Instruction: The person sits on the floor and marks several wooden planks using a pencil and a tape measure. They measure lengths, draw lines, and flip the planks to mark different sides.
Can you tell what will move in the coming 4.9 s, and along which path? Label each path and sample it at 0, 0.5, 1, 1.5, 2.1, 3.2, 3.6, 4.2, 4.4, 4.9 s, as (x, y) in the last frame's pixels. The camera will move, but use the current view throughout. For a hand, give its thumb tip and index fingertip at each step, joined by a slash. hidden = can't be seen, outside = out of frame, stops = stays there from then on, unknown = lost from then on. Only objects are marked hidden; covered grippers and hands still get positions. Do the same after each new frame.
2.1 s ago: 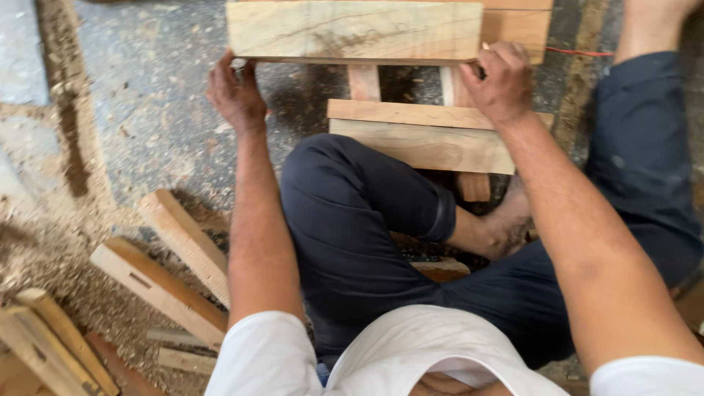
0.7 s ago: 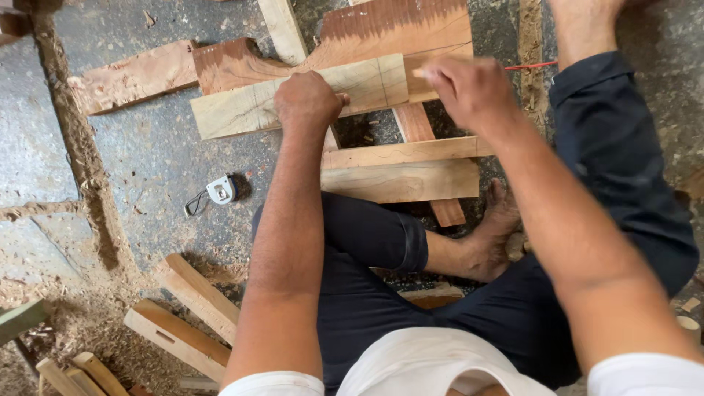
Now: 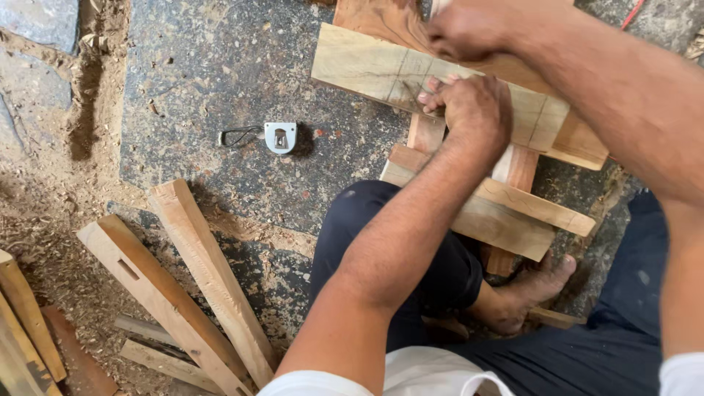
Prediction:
pale plank with pencil marks: (438, 88) (427, 84) (411, 81) (434, 92) (414, 75) (404, 35) (146, 123) (194, 181) stops
wide reddish slab with curved notch: (401, 24) (401, 24) (401, 24) (401, 24) (401, 24) (401, 24) (401, 24) (401, 24) (459, 59) (493, 86)
pencil: (423, 79) (339, 46) hidden hidden (485, 289) (537, 246) (528, 243) (599, 169) hidden hidden
left hand: (484, 102)/(461, 82) (494, 120)/(478, 86) (477, 127)/(471, 91) (475, 108)/(465, 104) (450, 96)/(418, 76) (426, 43)/outside (184, 159)/(235, 143) (347, 157)/(328, 116) (540, 191)/(541, 147) (483, 157)/(446, 134)
right hand: (443, 45)/(449, 48) (346, 34)/(350, 33) (334, 17)/(353, 32) (527, 92)/(531, 88) (498, 295)/(496, 290) (526, 248)/(531, 236) (526, 253)/(525, 236) (585, 171)/(588, 157) (600, 111)/(593, 102) (645, 119)/(612, 95)

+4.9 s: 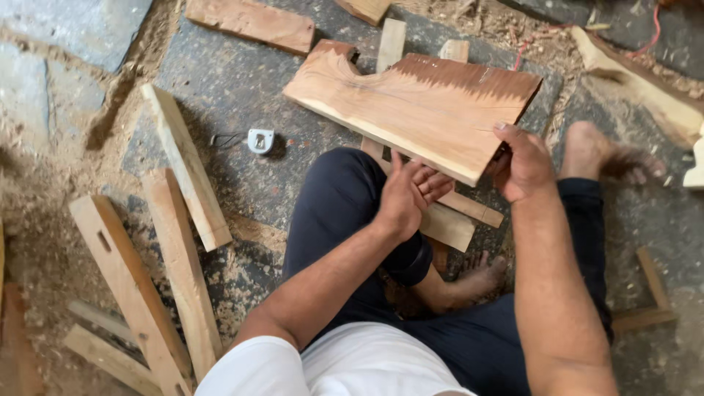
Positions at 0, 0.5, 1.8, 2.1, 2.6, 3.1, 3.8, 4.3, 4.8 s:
wide reddish slab with curved notch: (412, 110) (356, 75) (329, 137) (328, 142) (329, 136) (420, 133) (461, 104) (429, 114) (431, 100)
pencil: hidden hidden (397, 211) (421, 243) (436, 233) hidden hidden hidden (489, 209)
thin short wooden strip: (460, 202) (460, 202) (460, 202) (460, 202) (460, 202) (460, 202) (460, 202) (420, 188) (441, 201)
left hand: (409, 160)/(389, 153) (314, 119)/(330, 94) (259, 206)/(306, 177) (264, 220)/(317, 187) (331, 191)/(338, 183) (420, 202)/(420, 191) (478, 186)/(473, 170) (459, 210)/(450, 189) (444, 205)/(434, 180)
right hand: (503, 125)/(490, 117) (411, 86)/(407, 90) (385, 230)/(387, 214) (412, 257)/(411, 246) (432, 244)/(431, 235) (480, 218)/(461, 197) (529, 132)/(526, 145) (502, 146)/(498, 164) (464, 210)/(480, 203)

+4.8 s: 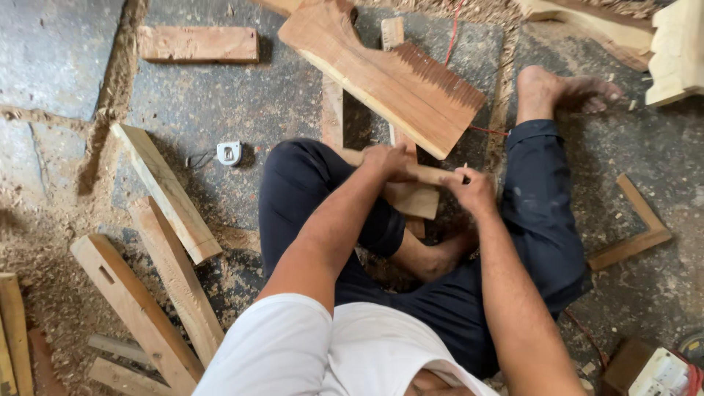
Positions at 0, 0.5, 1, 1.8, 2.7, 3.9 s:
wide reddish slab with curved notch: (383, 79) (377, 79) (368, 29) (379, 88) (391, 99) (337, 76)
pencil: (464, 172) (490, 160) (500, 166) hidden (500, 147) hidden
thin short wooden strip: (405, 171) (389, 171) stops
tan wooden plank: (275, 6) (275, 6) (275, 6) (275, 6) (275, 6) outside
left hand: (418, 177)/(406, 156) (376, 82)/(373, 89) (384, 54)/(363, 38) (368, 117)/(394, 104) (406, 85)/(388, 61) (329, 45)/(323, 41)
right hand: (440, 178)/(456, 169) (468, 164)/(481, 153) (482, 168)/(492, 160) (499, 145)/(484, 155) (472, 148)/(487, 140) (271, 1)/outside

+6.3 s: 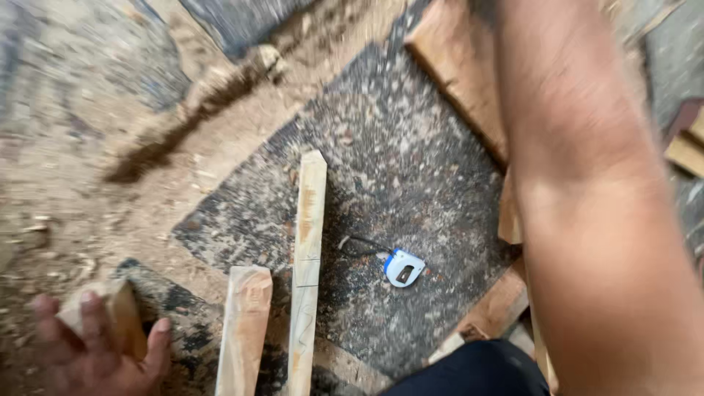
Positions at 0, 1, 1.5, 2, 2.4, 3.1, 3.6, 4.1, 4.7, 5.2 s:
pencil: hidden hidden (510, 262) (506, 328) (510, 330) (519, 339) (525, 345) hidden hidden hidden
silver and blue tape measure: (404, 268) (404, 268) (378, 270) (387, 296) (433, 293) (529, 285) hidden hidden hidden hidden
plain pale greyish plank: outside outside outside outside (498, 392) (568, 345) (530, 315) (511, 295) (502, 285) (497, 281)
thin short wooden strip: outside outside outside (507, 361) (498, 345) (480, 334) stops
long pale wooden batten: hidden (502, 273) (454, 199) (465, 240) stops
left hand: (164, 324)/(103, 297) (236, 241)/(187, 217) (367, 236)/(361, 207) (372, 253)/(368, 241) (410, 290)/(419, 267) (511, 254)/(518, 222) (463, 254)/(502, 220) (466, 242)/(474, 217) (463, 240)/(471, 221) (473, 247)/(494, 230)
right hand: (404, 19)/outside (507, 338)/(504, 301) (470, 282)/(503, 258) (475, 344)/(500, 328) (480, 335)/(502, 328) (532, 346)/(520, 341) (494, 335)/(513, 335) (488, 326)/(501, 327) (490, 328)/(502, 329) (497, 336)/(515, 339)

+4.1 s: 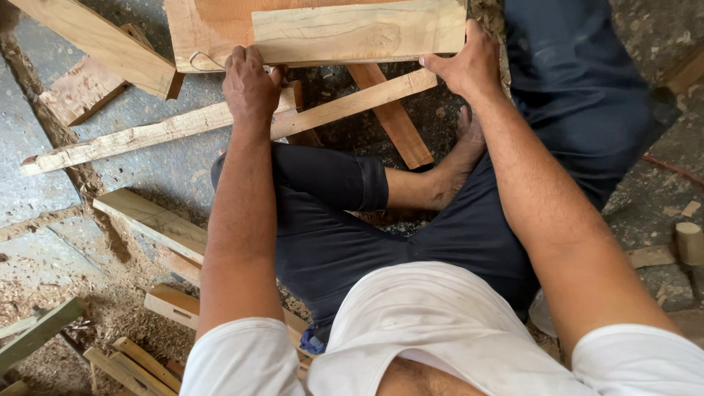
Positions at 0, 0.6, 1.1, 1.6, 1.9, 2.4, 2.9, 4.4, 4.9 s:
pencil: hidden hidden hidden (471, 16) outside hidden hidden outside outside
plain pale greyish plank: (359, 32) (359, 33) (360, 35) (359, 34) (357, 37) (362, 43) (372, 32) (277, 27) (275, 30)
left hand: (286, 69)/(256, 57) (285, 71)/(256, 62) (271, 73)/(250, 49) (360, 51)/(342, 49) (356, 42)/(350, 54) (360, 46)/(359, 53) (371, 35)/(371, 37) (233, 64)/(251, 58) (232, 63)/(250, 58)
right hand: (425, 61)/(456, 35) (426, 61)/(453, 37) (450, 52)/(491, 16) (475, 16)/(479, 13) outside (367, 2)/(367, 8) outside (336, 51)/outside (334, 51)/outside

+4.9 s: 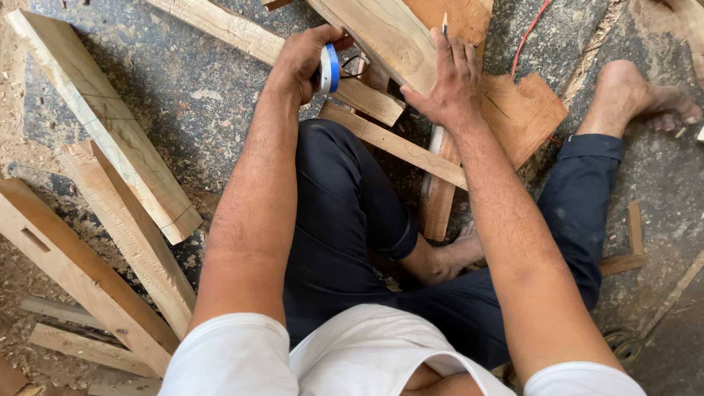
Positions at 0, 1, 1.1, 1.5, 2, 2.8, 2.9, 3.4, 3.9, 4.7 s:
pencil: (444, 26) (447, 26) (447, 27) (446, 26) (442, 24) outside outside (430, 10) (455, 36) (297, 33)
silver and blue tape measure: (329, 68) (333, 70) (334, 69) (329, 70) hidden hidden hidden hidden hidden (182, 141)
plain pale greyish plank: (380, 33) (390, 43) (391, 44) (391, 43) (364, 20) (382, 29) (381, 27) (379, 22) (376, 8) (136, 54)
left hand: (334, 28)/(345, 36) (338, 31)/(347, 40) (339, 31)/(348, 40) (337, 32)/(342, 36) (414, 48)/outside (394, 54)/(382, 53) (396, 49)/(372, 14) (407, 62)/(377, 23) (421, 50)/(389, 31) (183, 109)/(167, 128)
right hand: (406, 91)/(438, 30) (407, 95)/(440, 32) (407, 95)/(440, 32) (406, 93)/(440, 32) (397, 93)/(439, 26) outside outside outside (428, 63)/(450, 39) (269, 94)/(297, 41)

